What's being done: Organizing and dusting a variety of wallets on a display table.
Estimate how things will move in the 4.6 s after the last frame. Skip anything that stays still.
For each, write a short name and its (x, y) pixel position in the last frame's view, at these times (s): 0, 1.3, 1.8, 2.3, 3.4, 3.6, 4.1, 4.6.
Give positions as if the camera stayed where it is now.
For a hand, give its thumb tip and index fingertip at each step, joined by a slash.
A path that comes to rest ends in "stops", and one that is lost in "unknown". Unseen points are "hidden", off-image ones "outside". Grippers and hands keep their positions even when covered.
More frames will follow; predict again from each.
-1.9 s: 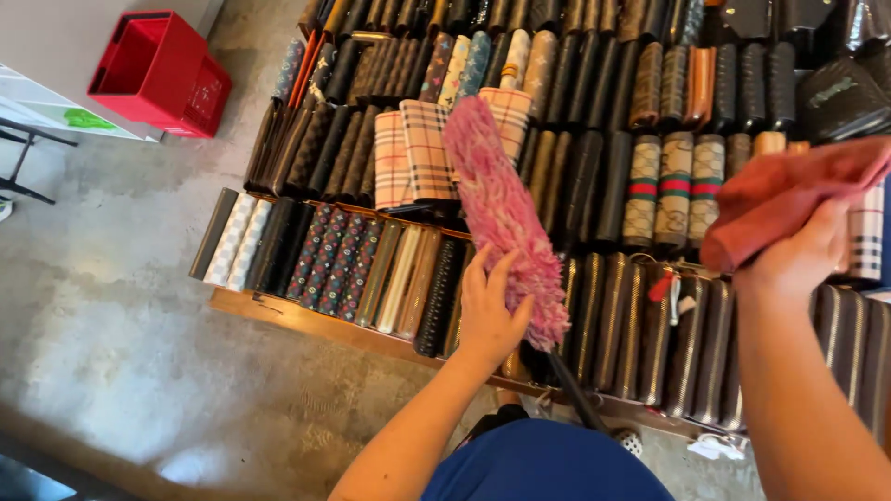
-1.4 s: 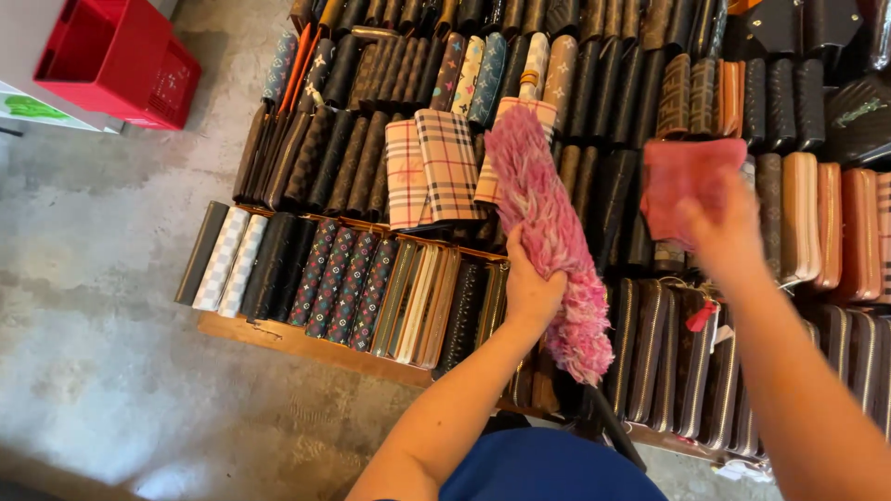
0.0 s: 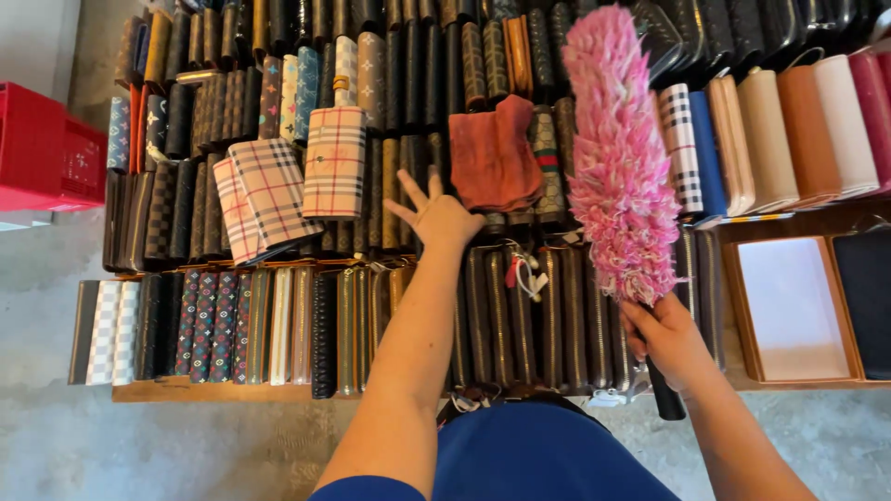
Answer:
pink fluffy duster: (622, 188) (594, 164) (545, 139) (583, 127) (439, 218) (555, 111) (479, 176) (592, 139)
beige plaid wallet: (334, 163) (334, 163) (334, 163) (351, 138) (347, 158) (341, 180) (355, 168) (569, 279)
left hand: (480, 220)/(438, 190) (483, 216)/(443, 191) (469, 207)/(469, 181) (381, 180)/(336, 142) (342, 227)/(345, 212) (343, 217)/(354, 201) (377, 209)/(398, 215) (531, 325)/(524, 269)
right hand: (630, 303)/(630, 300) (597, 279)/(595, 281) (551, 265)/(568, 250) (563, 257)/(597, 238) (540, 290)/(529, 267) (565, 280)/(574, 234) (540, 309)/(549, 266) (520, 311)/(638, 223)

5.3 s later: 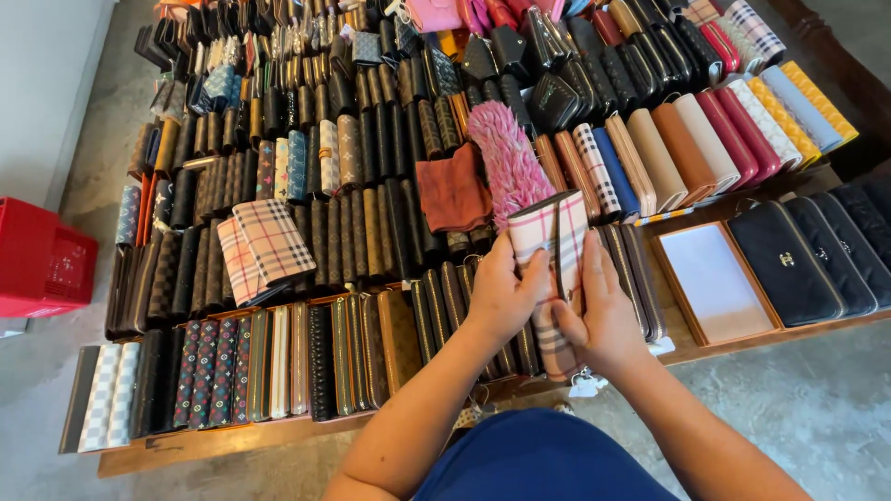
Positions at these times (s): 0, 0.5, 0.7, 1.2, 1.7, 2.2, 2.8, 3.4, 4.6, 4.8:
beige plaid wallet: (554, 276) (525, 282) (511, 275) (511, 270) (535, 284) (561, 289) (635, 279) (748, 267) (757, 270) (757, 270)
left hand: (548, 258)/(534, 245) (511, 256)/(502, 239) (505, 248)/(496, 225) (508, 236)/(505, 219) (545, 235)/(514, 201) (573, 248)/(530, 202) (636, 248)/(594, 193) (691, 362)/(704, 333) (693, 320)/(706, 305) (531, 262)/(533, 249)
right hand: (551, 306)/(591, 233) (571, 298)/(562, 242) (554, 295)/(553, 244) (539, 290)/(538, 248) (554, 292)/(548, 259) (577, 302)/(569, 265) (655, 326)/(632, 267) (758, 298)/(780, 275) (695, 267)/(725, 231) (557, 266)/(568, 222)

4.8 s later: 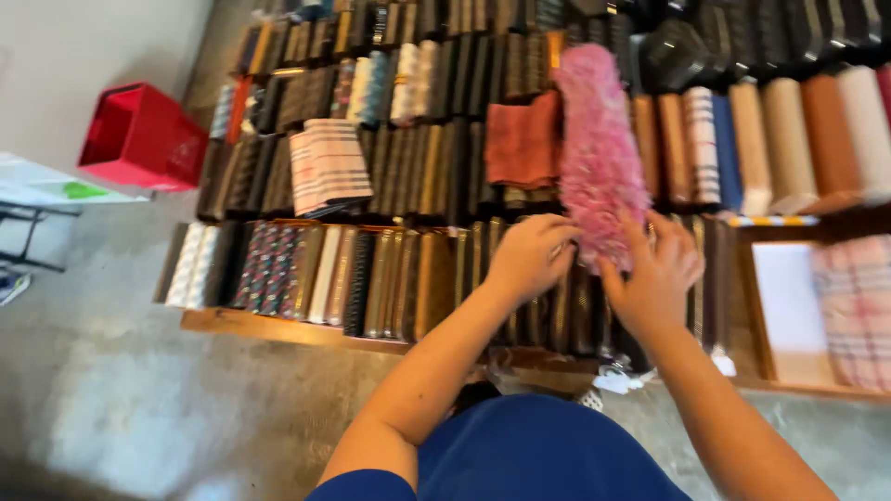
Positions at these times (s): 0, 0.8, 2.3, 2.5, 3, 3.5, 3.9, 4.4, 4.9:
pink fluffy duster: (600, 167) (597, 165) (597, 168) (582, 183) (594, 159) stops
tan plaid wallet: (338, 159) (351, 166) (453, 225) (440, 219) (441, 243) (655, 162) (878, 118) (760, 130) (782, 125)
left hand: (571, 249)/(576, 235) (352, 186)/(339, 180) (433, 265)/(448, 227) (430, 251)/(432, 235) (434, 266)/(439, 260) (407, 255)/(414, 246) (470, 215)/(481, 203) (689, 195)/(707, 174) (658, 187)/(680, 174)
right hand: (600, 259)/(623, 213) (589, 207)/(624, 176) (616, 229)/(617, 191) (584, 227)/(585, 172) (439, 269)/(453, 252) (633, 207)/(658, 195) (831, 169)/(877, 146) (738, 163)/(777, 156) (759, 156)/(804, 149)

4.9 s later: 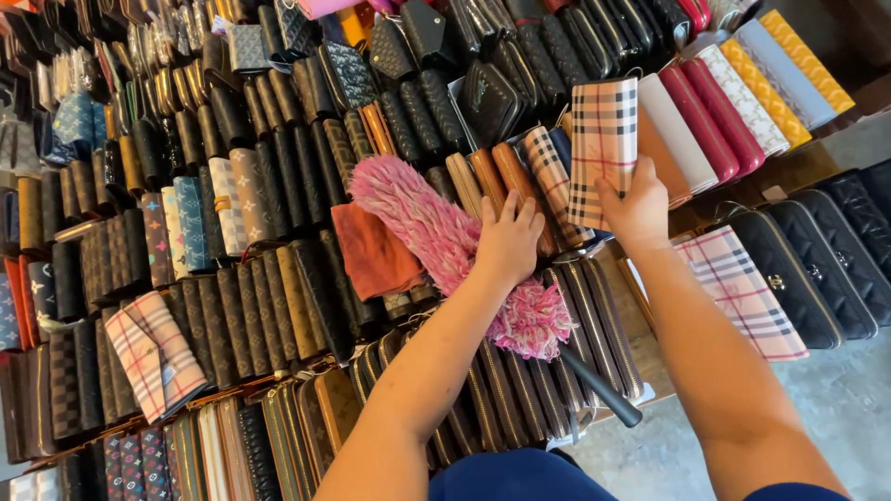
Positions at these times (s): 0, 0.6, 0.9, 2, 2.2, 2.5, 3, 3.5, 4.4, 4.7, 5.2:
pink fluffy duster: (454, 250) (454, 250) (454, 250) (454, 250) (454, 250) (454, 250) (454, 250) (445, 278) (193, 388) (175, 378) (141, 447)
tan plaid wallet: (603, 152) (545, 164) (551, 167) (607, 143) (722, 136) (632, 145) (526, 157) (493, 246) stops
plaid wallet with black-lined flap: (154, 356) (154, 356) (154, 356) (154, 356) (154, 356) (154, 356) (154, 356) (154, 356) (182, 383) (174, 379) (109, 323)
left hand: (523, 239)/(538, 216) (525, 246)/(541, 214) (532, 251)/(546, 212) (563, 248)/(562, 198) (566, 242)/(562, 201) (563, 236)/(560, 200) (554, 254)/(553, 217) (204, 359)/(136, 353) (167, 421)/(179, 402) (160, 420)/(172, 402) (152, 394)/(149, 365)
right hand: (596, 182)/(628, 166) (550, 212)/(568, 175) (553, 188)/(563, 165) (628, 187)/(630, 182) (732, 210)/(703, 215) (654, 195)/(648, 185) (576, 238)/(565, 221) (514, 349)/(525, 277) (323, 395)/(296, 365) (318, 393)/(293, 371) (318, 442)/(270, 426)

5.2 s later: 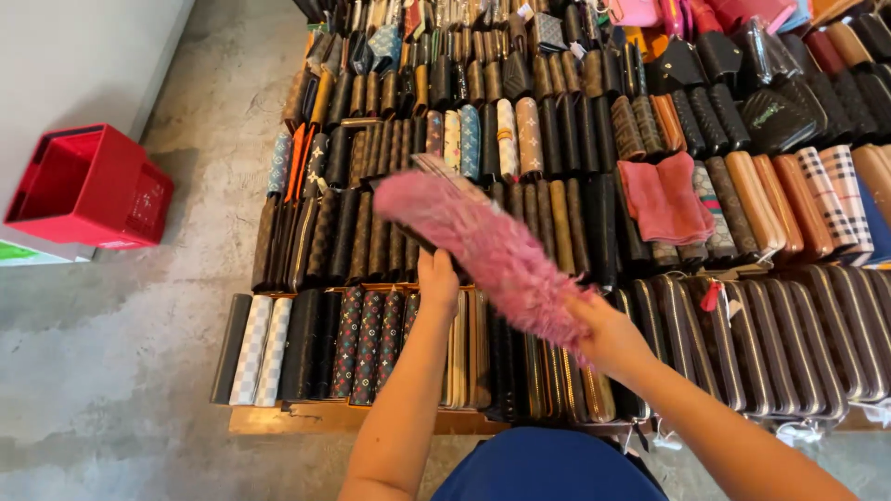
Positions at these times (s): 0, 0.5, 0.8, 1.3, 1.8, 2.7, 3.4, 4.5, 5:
pink fluffy duster: (498, 262) (692, 168) (678, 185) (624, 202) (574, 172) stops
plaid wallet with black-lined flap: (443, 178) (482, 209) (485, 206) (502, 195) (583, 209) (633, 224) (661, 224) (648, 231) (640, 232)
left hand: (440, 249)/(436, 229) (446, 248)/(453, 235) (448, 241)/(461, 234) (462, 219)/(465, 216) (510, 219)/(512, 221) (535, 229)/(533, 273) (567, 273)/(575, 292) (558, 251)/(550, 252) (554, 249)/(547, 247)
right hand: (583, 335)/(557, 302) (653, 280)/(655, 269) (640, 299)/(643, 293) (627, 298)/(617, 273) (620, 231)/(617, 207) (670, 234)/(679, 214) (686, 244)/(702, 230) (670, 249)/(689, 231) (666, 251)/(680, 232)

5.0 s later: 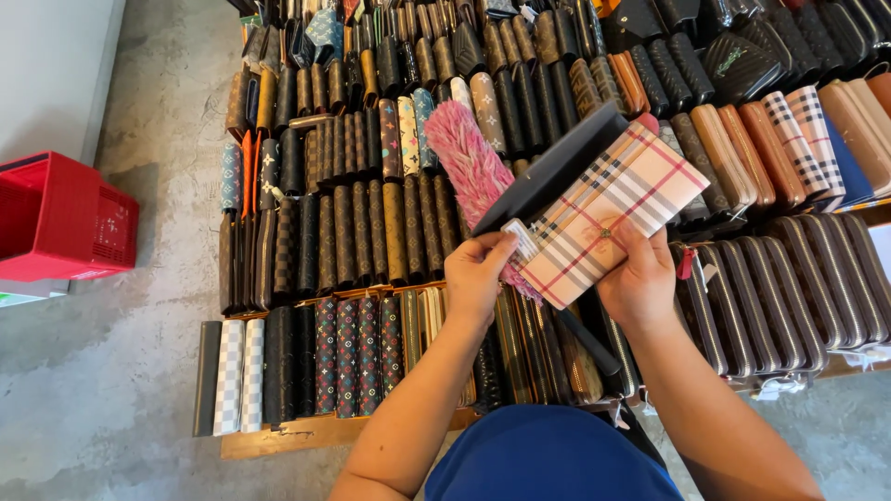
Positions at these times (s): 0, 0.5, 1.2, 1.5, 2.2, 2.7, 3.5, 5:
plaid wallet with black-lined flap: (599, 209) (608, 207) (604, 203) (604, 204) (595, 204) (581, 209) (578, 210) (570, 239)
left hand: (514, 239)/(507, 237) (524, 234)/(517, 223) (520, 243)/(526, 224) (525, 243)/(524, 236) (508, 229)/(502, 219) (507, 236)/(508, 227) (508, 242)/(519, 220) (535, 235)/(543, 219)
right hand: (625, 226)/(638, 204) (629, 227)/(642, 205) (626, 236)/(638, 209) (625, 233)/(636, 206) (624, 238)/(631, 210) (610, 235)/(616, 206) (609, 238)/(613, 208) (603, 228)/(595, 212)

